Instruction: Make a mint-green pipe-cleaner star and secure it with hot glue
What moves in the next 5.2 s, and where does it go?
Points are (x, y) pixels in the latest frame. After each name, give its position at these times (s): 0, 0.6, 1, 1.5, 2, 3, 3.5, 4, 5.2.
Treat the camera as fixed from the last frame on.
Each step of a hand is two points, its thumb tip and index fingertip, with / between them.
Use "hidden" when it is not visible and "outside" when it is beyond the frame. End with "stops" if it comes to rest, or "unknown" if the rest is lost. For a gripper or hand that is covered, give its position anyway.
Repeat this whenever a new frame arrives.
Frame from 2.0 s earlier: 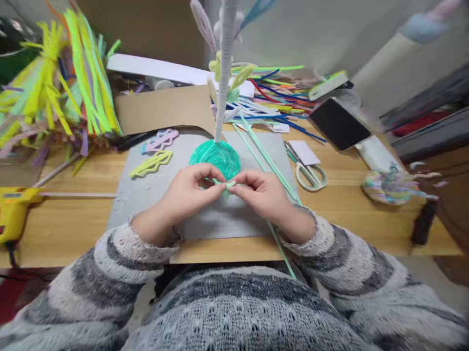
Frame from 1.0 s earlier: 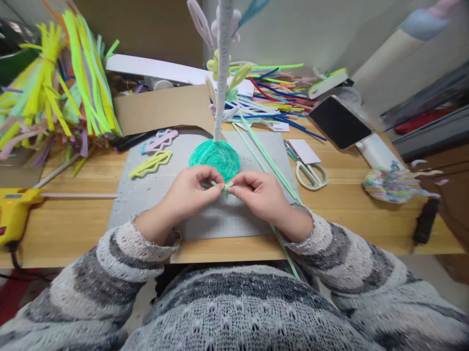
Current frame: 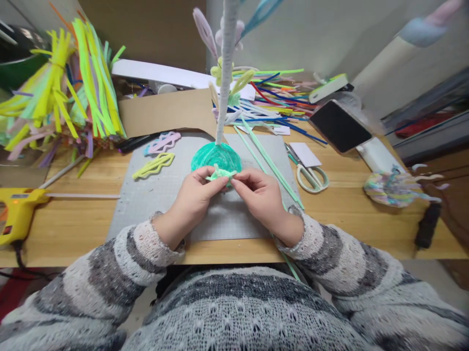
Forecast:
mint-green pipe-cleaner star: (222, 176) (221, 184) (225, 202) (228, 187) (226, 182) (226, 182) (227, 178) (227, 176) (226, 188)
left hand: (231, 179)/(222, 176) (222, 188)/(219, 192) (230, 210)/(227, 206) (233, 189)/(229, 187) (235, 189)/(224, 184) (235, 186)/(223, 185) (228, 179)/(223, 176) (232, 182)/(220, 178) (234, 195)/(226, 192)
right hand: (231, 182)/(232, 185) (232, 192)/(233, 199) (232, 203)/(235, 202) (232, 189)/(236, 189) (231, 186)/(235, 186) (232, 181)/(232, 180) (235, 185)/(230, 173) (232, 182)/(233, 180) (232, 188)/(227, 186)

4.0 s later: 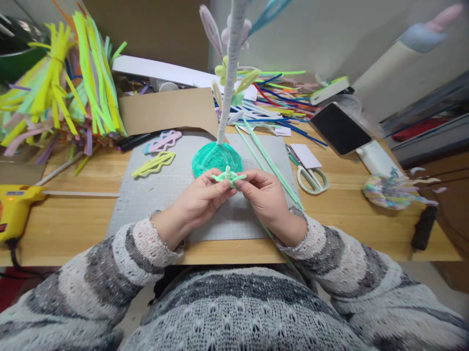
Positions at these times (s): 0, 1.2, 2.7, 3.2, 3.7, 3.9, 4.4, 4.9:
mint-green pipe-cleaner star: (229, 176) (228, 188) (232, 179) (229, 182) (232, 180) (230, 184) (226, 179) (224, 191)
left hand: (234, 182)/(222, 178) (235, 196)/(227, 192) (228, 177)/(224, 168) (235, 183)/(225, 183) (233, 192)/(228, 174) (228, 188)/(228, 177) (234, 182)/(226, 183) (229, 198)/(228, 199)
right hand: (234, 182)/(235, 181) (234, 188)/(229, 186) (238, 175)/(242, 178) (234, 178)/(238, 181) (239, 174)/(247, 179) (236, 177)/(244, 181) (238, 178)/(243, 182) (235, 199)/(237, 205)

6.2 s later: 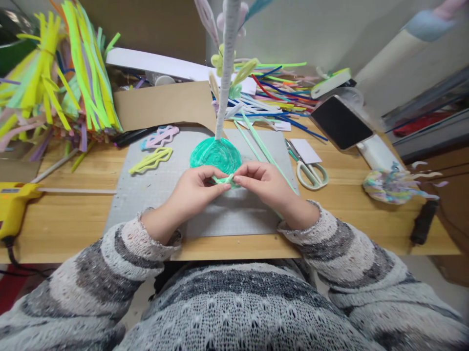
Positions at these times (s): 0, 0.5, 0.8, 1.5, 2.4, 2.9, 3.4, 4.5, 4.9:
left hand: (232, 187)/(225, 184) (227, 174)/(217, 171) (228, 175)/(218, 170) (232, 176)/(224, 175) (234, 184)/(223, 181) (237, 186)/(231, 182) (230, 172)/(221, 170) (229, 197)/(224, 194) (230, 188)/(220, 184)
right hand: (231, 180)/(234, 182) (237, 177)/(230, 174) (234, 173)/(238, 172) (231, 185)/(228, 190) (229, 182)/(233, 182) (232, 180)/(235, 184) (237, 179)/(238, 177) (230, 193)/(233, 197) (231, 187)/(233, 185)

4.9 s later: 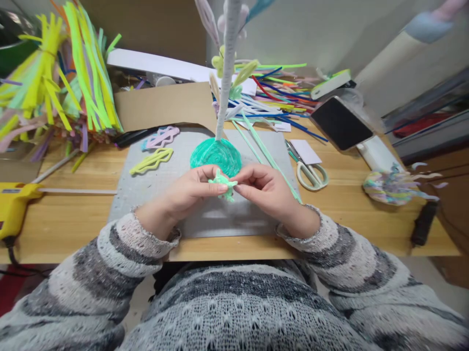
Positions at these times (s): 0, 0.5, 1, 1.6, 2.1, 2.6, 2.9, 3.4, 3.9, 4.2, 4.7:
mint-green pipe-cleaner star: (224, 185) (225, 181) (227, 185) (225, 176) (222, 172) (219, 177) (220, 189) (221, 180) (223, 178) (227, 185) (227, 188)
left hand: (231, 189)/(221, 185) (236, 188)/(222, 185) (235, 182)/(225, 181) (231, 174)/(217, 174) (234, 176)/(227, 173) (231, 180)/(225, 180) (231, 200)/(226, 196) (229, 183)/(221, 180) (235, 185)/(222, 181) (226, 174)/(218, 184) (227, 171)/(226, 183)
right hand: (231, 188)/(233, 186) (231, 185)/(239, 186) (236, 182)/(233, 182) (229, 183)/(237, 182) (233, 178)/(236, 179) (234, 187)/(234, 193) (230, 195)/(233, 195) (228, 185)/(230, 185) (233, 182)/(237, 183) (232, 177)/(239, 181) (229, 178)/(237, 183)

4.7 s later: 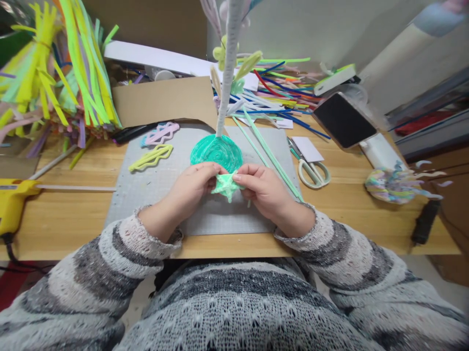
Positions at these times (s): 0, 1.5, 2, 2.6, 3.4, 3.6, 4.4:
mint-green pipe-cleaner star: (227, 185) (219, 174) (226, 200) (228, 178) (228, 154) (226, 158) (223, 172)
left hand: (227, 168)/(226, 180) (228, 180)/(219, 179) (231, 208)/(227, 200) (234, 176)/(223, 172) (209, 167)/(204, 158) (215, 164)/(208, 155) (230, 171)/(220, 172)
right hand: (230, 175)/(237, 180) (233, 186)/(230, 192) (234, 199)/(235, 199) (232, 170)/(242, 175) (235, 148)/(245, 151) (229, 151)/(239, 156) (232, 174)/(231, 178)

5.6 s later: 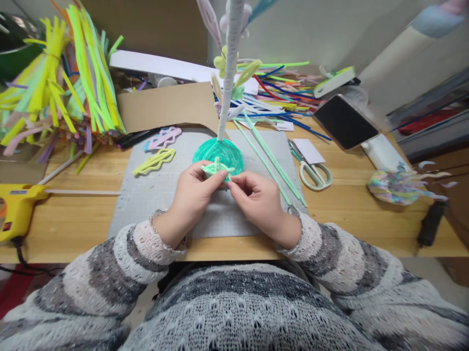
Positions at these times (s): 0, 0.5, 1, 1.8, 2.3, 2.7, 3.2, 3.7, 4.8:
mint-green pipe-cleaner star: (218, 169) (227, 183) (224, 177) (224, 176) (226, 182) (226, 179) stops
left hand: (228, 172)/(221, 174) (237, 191)/(229, 186) (233, 180)/(226, 178) (235, 183)/(221, 180) (236, 181)/(231, 181) (234, 179)/(227, 178) (227, 169)/(222, 169) (230, 172)/(222, 172) (232, 175)/(224, 171)
right hand: (228, 184)/(227, 188) (234, 181)/(237, 185) (240, 180)/(230, 178) (232, 180)/(236, 182) (227, 179)/(233, 185) (234, 175)/(237, 180) (234, 175)/(235, 176) (233, 175)/(238, 177) (233, 173)/(234, 172)

